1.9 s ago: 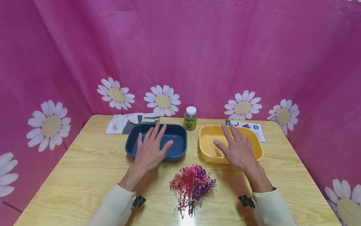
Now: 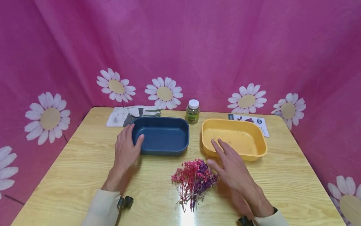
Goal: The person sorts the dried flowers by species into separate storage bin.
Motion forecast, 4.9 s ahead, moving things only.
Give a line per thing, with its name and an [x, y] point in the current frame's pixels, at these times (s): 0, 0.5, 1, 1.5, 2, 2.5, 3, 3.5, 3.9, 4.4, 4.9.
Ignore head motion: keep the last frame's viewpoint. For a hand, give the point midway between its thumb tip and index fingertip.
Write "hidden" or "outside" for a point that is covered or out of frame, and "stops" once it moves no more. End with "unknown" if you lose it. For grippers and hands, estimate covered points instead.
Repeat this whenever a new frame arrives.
bright pink dried flower sprig: [193, 169] [193, 169] [193, 169] [193, 169] [194, 168] [198, 164] [197, 159] [205, 145] [197, 130] [184, 122] [176, 123]
right hand: [211, 148] [211, 149] [198, 172] [190, 184] [192, 184] [204, 180] [204, 173] [206, 159] [200, 141] [187, 130] [182, 132]

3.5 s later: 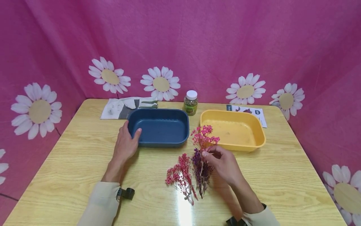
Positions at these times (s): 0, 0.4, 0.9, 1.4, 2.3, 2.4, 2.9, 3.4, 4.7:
bright pink dried flower sprig: [204, 138] [195, 123] [182, 114] [175, 116] [170, 123] stops
right hand: [204, 152] [199, 134] [185, 122] [180, 125] [177, 130] [177, 130] [178, 128] [185, 142] [185, 181]

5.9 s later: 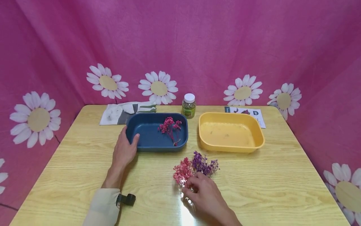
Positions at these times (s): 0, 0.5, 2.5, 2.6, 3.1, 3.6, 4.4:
red-pink dried flower sprig: [186, 167] [186, 154] [170, 119] [167, 121] [163, 123] stops
red-pink dried flower sprig with twine loop: [180, 177] [185, 170] stops
right hand: [186, 187] [190, 167] [173, 121] [171, 123] [167, 125] [176, 127] [187, 155]

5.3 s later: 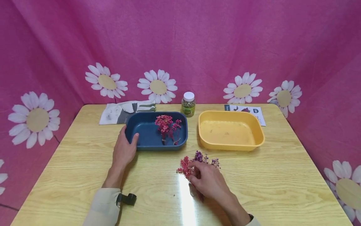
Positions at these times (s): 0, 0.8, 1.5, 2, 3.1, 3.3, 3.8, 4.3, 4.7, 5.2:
red-pink dried flower sprig with twine loop: [186, 168] [184, 167] [189, 146] [188, 129] [178, 120] [175, 119] [171, 121] [174, 123] stops
right hand: [190, 169] [192, 170] [194, 153] [191, 135] [179, 124] [178, 124] [176, 130] [178, 127] [181, 132] [191, 147]

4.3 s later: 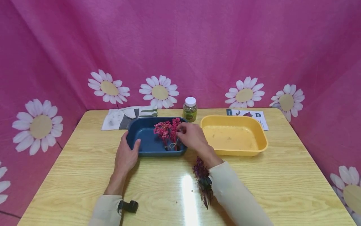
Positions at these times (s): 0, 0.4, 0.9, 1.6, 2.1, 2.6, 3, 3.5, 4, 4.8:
right hand: [179, 131] [183, 137] [193, 152] [212, 162] [235, 155] [247, 150] [254, 142] [257, 139] unknown

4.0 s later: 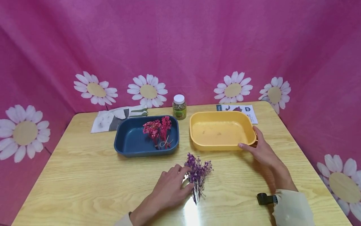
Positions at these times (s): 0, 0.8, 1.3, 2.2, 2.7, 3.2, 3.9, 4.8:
purple dried flower sprig: [193, 164] [193, 164] [194, 159] [190, 161] [191, 160] [189, 169] [183, 169] [179, 174]
purple dried flower sprig: [204, 169] [202, 167] [205, 166] [202, 170] [203, 171] [200, 180] [196, 168] [196, 168]
left hand: [193, 173] [188, 179] [187, 175] [182, 173] [182, 173] [179, 179] [188, 178] [173, 184]

